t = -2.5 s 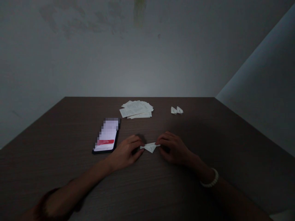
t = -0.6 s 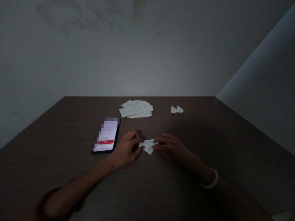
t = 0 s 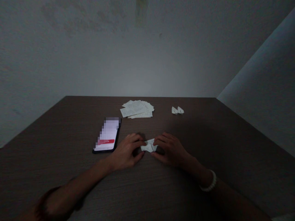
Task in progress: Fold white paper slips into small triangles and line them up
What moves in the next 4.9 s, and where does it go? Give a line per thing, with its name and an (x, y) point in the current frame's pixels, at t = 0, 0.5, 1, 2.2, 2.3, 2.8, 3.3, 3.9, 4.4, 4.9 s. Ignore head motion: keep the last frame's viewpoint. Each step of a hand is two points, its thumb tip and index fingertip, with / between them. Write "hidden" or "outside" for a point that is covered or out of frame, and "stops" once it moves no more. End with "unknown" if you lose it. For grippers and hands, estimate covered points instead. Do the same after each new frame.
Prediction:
left hand: (144, 153)/(148, 147) (143, 152)/(146, 146) (144, 150)/(146, 152) (142, 147)/(146, 149) (143, 147)/(145, 148) (143, 145)/(146, 148) (139, 146)/(144, 148) (139, 152)/(144, 151) stops
right hand: (153, 154)/(154, 148) (156, 148)/(155, 148) (154, 151)/(154, 149) (155, 153)/(150, 153) (155, 153)/(149, 153) (155, 153)/(148, 152) stops

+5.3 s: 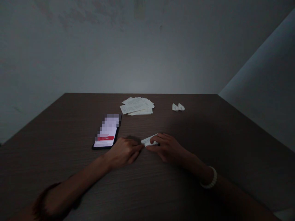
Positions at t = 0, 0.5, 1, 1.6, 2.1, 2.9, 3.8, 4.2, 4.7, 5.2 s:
left hand: (139, 151)/(144, 149) (139, 150)/(145, 149) (140, 151)/(147, 149) (139, 150)/(145, 149) (141, 153)/(148, 148) (153, 152)/(152, 144) (150, 147)/(152, 149) (151, 146)/(151, 148) (148, 145)/(151, 145) (146, 149)/(153, 148)
right hand: (156, 150)/(147, 149) (156, 149)/(150, 150) (155, 150)/(149, 151) (162, 139)/(157, 131) (160, 139)/(157, 134) (156, 141)/(155, 137) (160, 146)/(158, 146) (161, 152)/(155, 151) (160, 151)/(154, 149) (160, 150)/(154, 147)

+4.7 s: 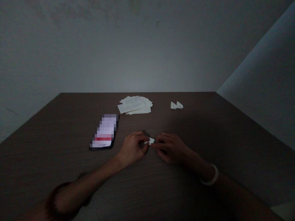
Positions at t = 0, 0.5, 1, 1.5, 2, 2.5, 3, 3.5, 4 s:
left hand: (147, 144)/(149, 144) (145, 148)/(151, 147) (146, 148)/(151, 146) (146, 150)/(152, 147) (146, 151)/(151, 148) (145, 151)/(151, 147) (141, 145)/(151, 141) (139, 139)/(145, 133) (145, 142)/(145, 141)
right hand: (159, 150)/(152, 148) (158, 149)/(153, 146) (159, 148)/(154, 145) (158, 148)/(153, 145) (159, 149)/(152, 146) (158, 148)/(154, 144) (156, 141)/(154, 137) (158, 141)/(157, 138) (156, 141)/(155, 141)

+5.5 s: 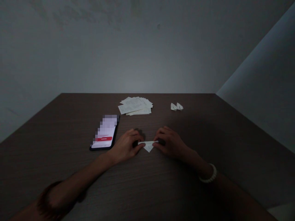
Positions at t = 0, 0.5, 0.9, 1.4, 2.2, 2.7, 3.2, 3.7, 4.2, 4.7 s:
folded white paper slip: (148, 145) (148, 142) (148, 139) stops
left hand: (144, 145)/(144, 144) (143, 142)/(141, 143) (141, 143)/(144, 143) (142, 146)/(146, 147) (143, 146)/(147, 145) (142, 145)/(148, 144) (142, 146)/(149, 141) (142, 146)/(149, 142) (141, 145)/(148, 141) (144, 142)/(147, 140)
right hand: (154, 144)/(155, 142) (154, 140)/(156, 141) (159, 141)/(152, 143) (159, 143)/(151, 143) (158, 144)/(150, 142) (159, 145)/(152, 143) (156, 140)/(151, 139) (156, 140)/(151, 136) (160, 145)/(161, 147) (155, 143)/(153, 143)

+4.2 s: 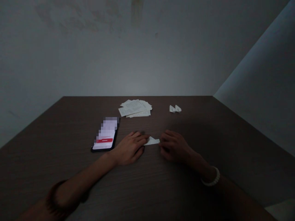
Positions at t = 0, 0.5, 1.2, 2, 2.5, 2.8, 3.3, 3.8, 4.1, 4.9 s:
left hand: (143, 148)/(150, 144) (146, 145)/(148, 143) (146, 145)/(146, 142) (144, 144)/(145, 143) (145, 144)/(147, 143) (146, 145)/(145, 150) (143, 151)/(145, 153) (145, 153)/(147, 153) (142, 147)/(143, 146) (144, 152)/(142, 152)
right hand: (161, 148)/(162, 150) (157, 146)/(154, 146) (157, 145)/(154, 143) (156, 145)/(151, 143) (156, 147)/(149, 145) (157, 147)/(149, 146) (157, 147)/(149, 146) (157, 146)/(147, 145) stops

